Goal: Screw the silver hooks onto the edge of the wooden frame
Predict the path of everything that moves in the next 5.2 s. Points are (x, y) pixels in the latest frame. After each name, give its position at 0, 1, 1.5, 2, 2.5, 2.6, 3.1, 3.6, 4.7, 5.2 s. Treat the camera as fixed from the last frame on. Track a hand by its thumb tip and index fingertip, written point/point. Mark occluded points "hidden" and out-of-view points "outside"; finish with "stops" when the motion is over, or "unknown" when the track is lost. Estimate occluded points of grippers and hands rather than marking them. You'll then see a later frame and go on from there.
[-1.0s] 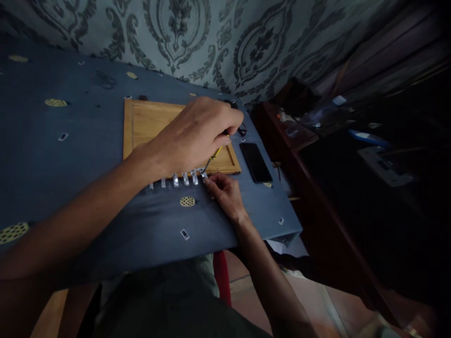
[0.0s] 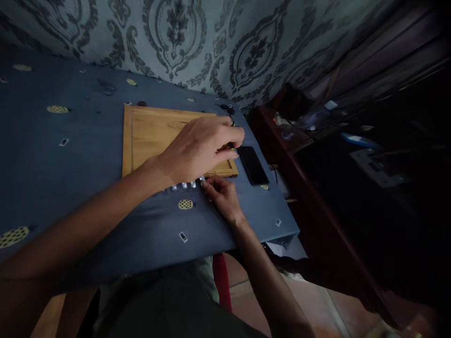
left hand: (232, 151)/(232, 151) (233, 149)/(232, 151) (233, 149)/(232, 151) (232, 151)/(231, 151) (230, 149)/(227, 153) (230, 150)/(228, 153) (229, 149)/(227, 155) (231, 156)/(229, 156) (228, 146)/(233, 140) (229, 145)/(227, 149)

